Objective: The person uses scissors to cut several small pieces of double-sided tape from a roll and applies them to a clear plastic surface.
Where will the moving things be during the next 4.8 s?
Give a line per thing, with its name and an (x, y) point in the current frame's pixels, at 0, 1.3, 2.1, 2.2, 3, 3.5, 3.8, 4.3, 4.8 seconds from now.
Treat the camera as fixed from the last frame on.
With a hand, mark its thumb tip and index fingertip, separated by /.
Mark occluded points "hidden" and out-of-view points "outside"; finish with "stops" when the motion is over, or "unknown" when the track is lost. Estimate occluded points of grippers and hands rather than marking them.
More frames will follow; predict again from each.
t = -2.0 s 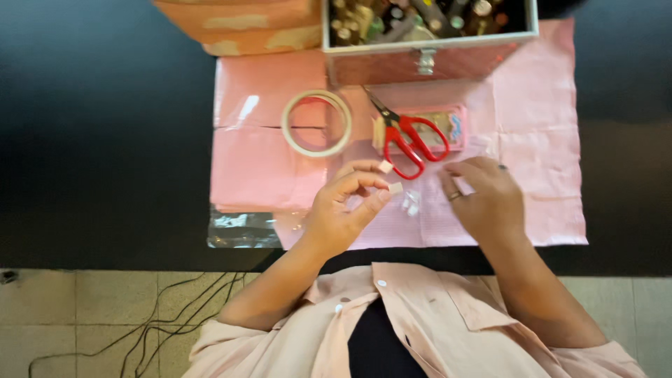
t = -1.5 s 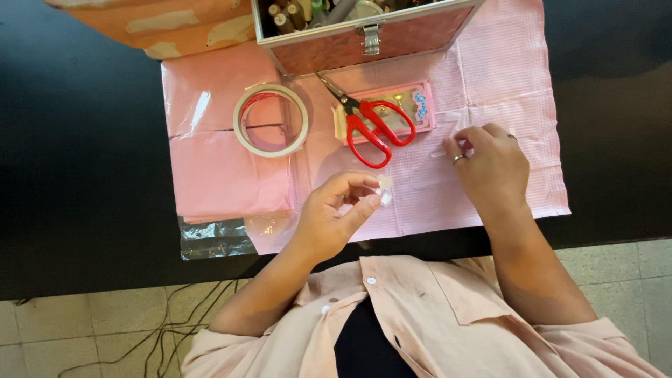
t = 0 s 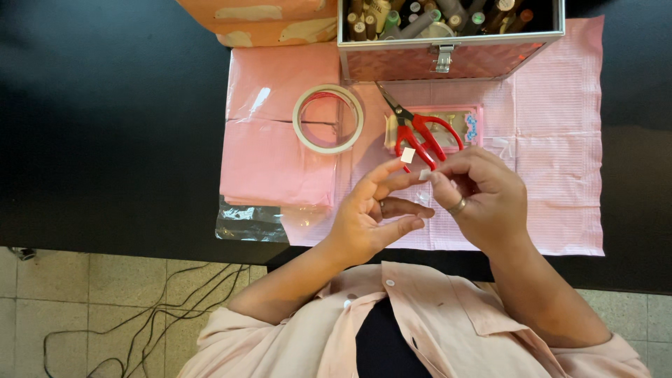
small white tape piece: (425, 175) (429, 217) (426, 216) hidden hidden hidden hidden hidden hidden
small white tape piece: (407, 154) (376, 170) (381, 179) (382, 181) (385, 193) (390, 174) (372, 148) (409, 172) (411, 179)
left hand: (422, 226)/(403, 159) (415, 223)/(381, 168) (414, 222)/(378, 177) (415, 223)/(380, 178) (420, 228)/(385, 188) (427, 221)/(389, 169) (393, 199)/(369, 151) (398, 197)/(405, 174) (397, 198)/(403, 182)
right hand: (431, 171)/(437, 177) (438, 215)/(440, 220) (428, 213)/(435, 215) (427, 213)/(434, 215) (422, 216)/(428, 224) (429, 211)/(434, 208) (437, 203)/(440, 200) (440, 202)/(438, 199) (488, 180)/(494, 171)

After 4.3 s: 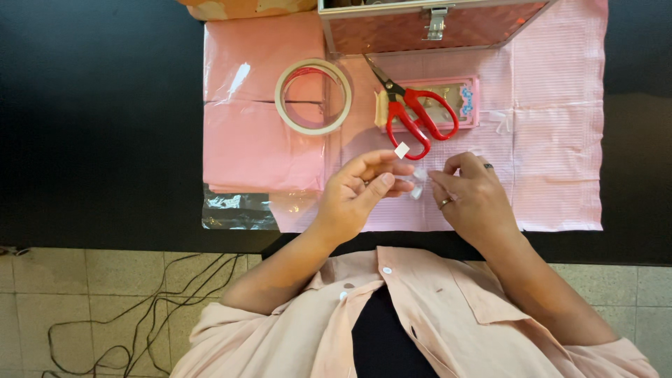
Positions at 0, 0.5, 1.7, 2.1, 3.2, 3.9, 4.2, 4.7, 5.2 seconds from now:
small white tape piece: (401, 150) (404, 157) (417, 139) (414, 161) (410, 193) (411, 192) (413, 196) (416, 202) (419, 208)
clear plastic nail tip: hidden hidden (425, 180) (418, 154) (413, 191) (413, 191) (414, 194) (417, 200) (419, 207)
left hand: (390, 177)/(397, 152) (390, 178)/(395, 161) (424, 193)/(410, 142) (416, 202)/(410, 163) (416, 203)/(396, 153) (415, 199)/(395, 152) (416, 197)/(398, 152) (418, 204)/(403, 164) (420, 207)/(422, 203)
right hand: (435, 180)/(432, 177) (484, 155)/(491, 146) (431, 187)/(433, 183) (426, 156)/(425, 149) (419, 189)/(420, 193) (419, 188)/(420, 192) (418, 187)/(422, 187) (414, 199)/(414, 199) (426, 198)/(424, 206)

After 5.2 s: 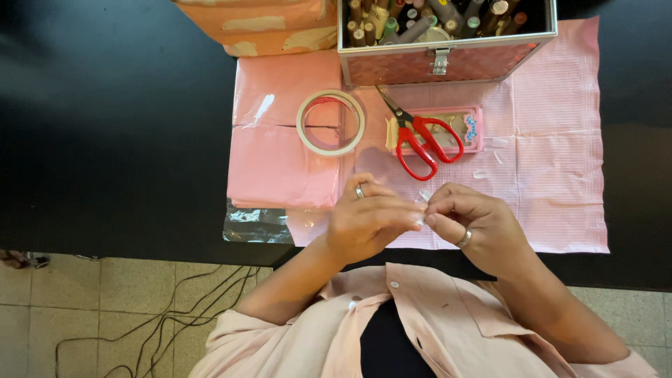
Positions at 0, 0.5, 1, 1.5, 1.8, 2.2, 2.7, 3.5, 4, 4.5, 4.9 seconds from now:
small white tape piece: (419, 223) (412, 215) (409, 210) (412, 207) (415, 206) hidden hidden hidden hidden hidden hidden
clear plastic nail tip: (419, 222) (412, 214) (409, 210) (412, 207) (415, 206) hidden hidden hidden hidden hidden hidden
clear plastic nail tip: (481, 174) (481, 174) (481, 174) (481, 174) (481, 174) (481, 174) (481, 174) (427, 201) (411, 199) hidden hidden
left hand: (419, 222)/(421, 217) (422, 205)/(420, 202) (401, 211)/(405, 203) (411, 214)/(410, 200) (400, 211)/(403, 204) (404, 212)/(413, 209) (408, 205)/(410, 199) (422, 207)/(425, 191) (408, 203)/(415, 182) (389, 199)/(391, 191) (384, 199)/(387, 193)
right hand: (427, 216)/(426, 223) (436, 200)/(437, 201) (444, 208)/(444, 202) (430, 220)/(433, 207) (435, 208)/(436, 204) (443, 206)/(436, 200) (478, 187)/(491, 173) (423, 211)/(433, 201) (413, 204)/(419, 199) (458, 170)/(466, 162) (434, 169)/(437, 165)

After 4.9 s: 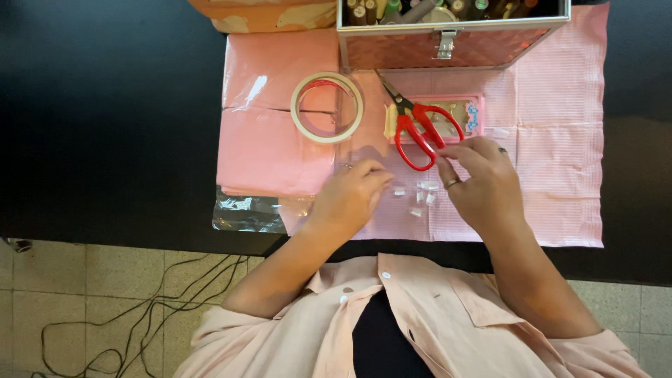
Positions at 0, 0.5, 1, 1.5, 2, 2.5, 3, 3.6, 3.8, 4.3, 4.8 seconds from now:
red-handled scissors: (413, 114) (413, 114) (413, 114) (412, 116) (452, 163) (433, 167) (426, 166) (422, 172) (425, 196) (447, 169) (457, 174)
white tape roll: (327, 107) (337, 114) (356, 153) (351, 154) (355, 149) (358, 148) (359, 152) (361, 152) (360, 146) (340, 156) (287, 133)
small white tape piece: hidden hidden hidden hidden hidden hidden hidden (335, 142) (330, 143) (315, 147) (322, 132)
left hand: (385, 187)/(388, 181) (341, 153)/(343, 141) (352, 166)/(345, 135) (348, 159)/(343, 150) (355, 177)/(345, 154) (361, 179)/(356, 154) (364, 186)/(360, 158) (357, 182)/(335, 145) (358, 185)/(339, 144) (326, 193)/(308, 152) (318, 150)/(319, 134)
right hand: (438, 156)/(441, 152) (377, 167)/(381, 154) (369, 170)/(374, 146) (408, 147)/(440, 131) (459, 190)/(458, 157) (432, 193)/(442, 153) (438, 174)/(444, 154) (425, 186)/(438, 171) (422, 218)/(426, 217) (433, 194)/(459, 158) (438, 191)/(453, 175)

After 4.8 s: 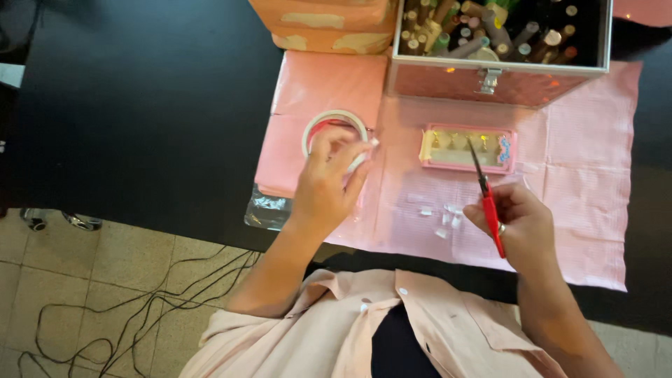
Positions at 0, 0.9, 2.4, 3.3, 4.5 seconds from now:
red-handled scissors: (487, 200) (471, 246) (460, 238) (471, 181) (458, 148)
small white tape piece: (373, 143) (458, 198) (434, 206) (397, 143) (422, 167)
small white tape piece: hidden hidden hidden (411, 164) (440, 185)
left hand: (366, 159)/(370, 145) (446, 201)/(438, 166) (423, 180)/(425, 179) (398, 170)/(401, 165) (413, 189)/(412, 170)
right hand: (468, 214)/(483, 200) (460, 273)/(446, 258) (439, 253)/(468, 245) (474, 209)/(492, 194) (497, 194)/(503, 189)

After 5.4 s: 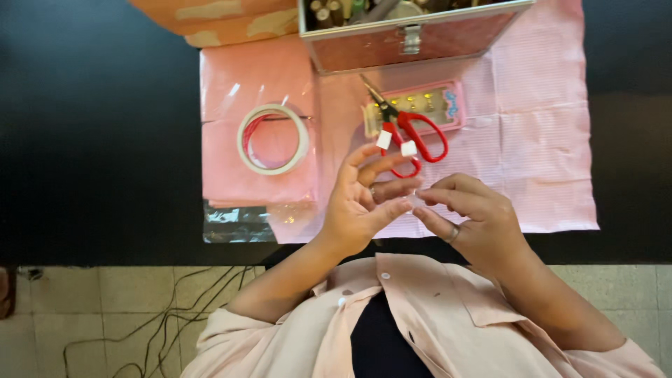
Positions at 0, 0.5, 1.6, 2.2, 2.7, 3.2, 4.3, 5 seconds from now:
small white tape piece: (384, 139) (371, 144) (348, 166) (352, 184) (357, 140) (393, 147) (383, 140) hidden
small white tape piece: (408, 148) (396, 167) (392, 201) (392, 193) (391, 188) hidden hidden hidden
clear plastic nail tip: (416, 200) (411, 179) (394, 203) (394, 194) (393, 187) (406, 187) (404, 190) hidden
left hand: (408, 207)/(377, 147) (395, 215)/(365, 151) (384, 206)/(345, 166) (390, 215)/(349, 180) (382, 190)/(352, 152) (372, 193)/(385, 153) (364, 187)/(379, 145) (381, 211)/(395, 171)
right hand: (415, 208)/(417, 197) (416, 176)/(416, 168) (403, 199)/(402, 205) (396, 207)/(397, 194) (395, 183)/(397, 185) (414, 182)/(417, 182) (407, 191)/(410, 188) (404, 164)/(404, 158)

